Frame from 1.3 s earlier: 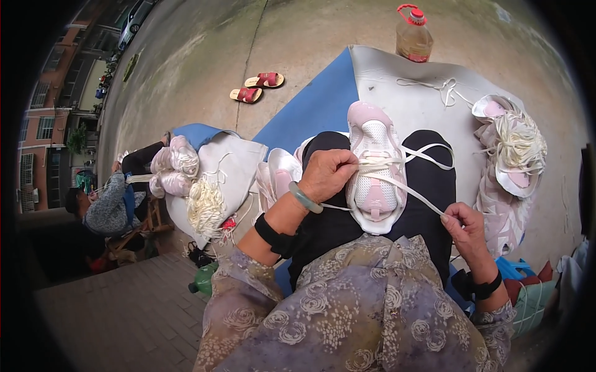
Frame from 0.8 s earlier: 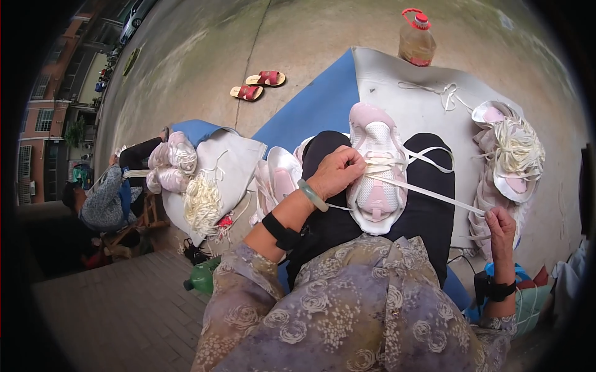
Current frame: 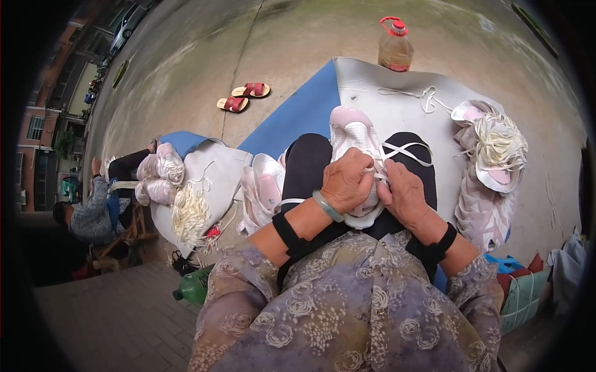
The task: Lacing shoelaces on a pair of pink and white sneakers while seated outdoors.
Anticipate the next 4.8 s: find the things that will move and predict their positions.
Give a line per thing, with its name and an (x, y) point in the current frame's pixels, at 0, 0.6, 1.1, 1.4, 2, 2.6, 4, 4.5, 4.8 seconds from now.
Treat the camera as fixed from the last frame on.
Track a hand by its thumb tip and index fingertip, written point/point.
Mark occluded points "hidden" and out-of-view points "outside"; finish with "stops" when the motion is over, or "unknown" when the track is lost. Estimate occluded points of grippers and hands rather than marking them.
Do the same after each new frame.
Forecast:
white flat shoelace: (379, 170) (380, 168) (381, 169) (361, 168) stops
left hand: (368, 170)/(368, 166) (374, 178)/(377, 169) (375, 178)/(376, 174) (264, 185)/(263, 184) (339, 182)/(346, 163) (347, 180)/(347, 162) (263, 185)/(268, 183) (207, 197)/(206, 194) (273, 205)/(269, 214)
right hand: (380, 186)/(385, 168) (380, 181)/(385, 172) (386, 180)/(384, 169) (385, 184)/(382, 167) (380, 166)/(381, 168) (388, 171)/(391, 166) (442, 197)/(443, 197) (492, 221)/(492, 222) (442, 215)/(442, 226)

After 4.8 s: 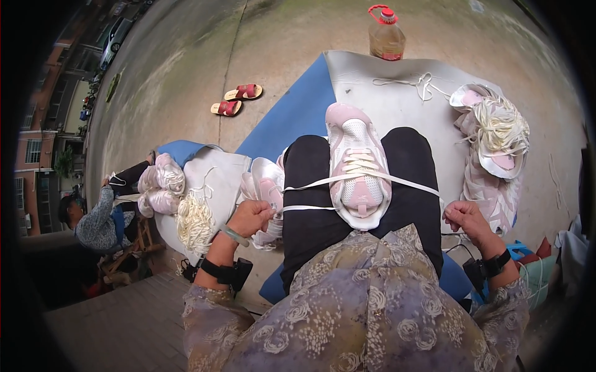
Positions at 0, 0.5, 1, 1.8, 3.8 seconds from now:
pink and white sneaker: (359, 167) (359, 167) (356, 167) (355, 174) (342, 170)
white flat shoelace: (359, 169) (360, 169) (357, 169) (397, 185) (360, 158)
left hand: (274, 211)/(270, 221) (315, 203)/(309, 210) (327, 187)/(326, 164) (397, 167)/(397, 162) (289, 163)/(292, 163)
right hand: (447, 208)/(447, 220) (400, 198)/(406, 209) (382, 171)/(382, 169) (488, 297)/(474, 299) (541, 153)/(538, 140)

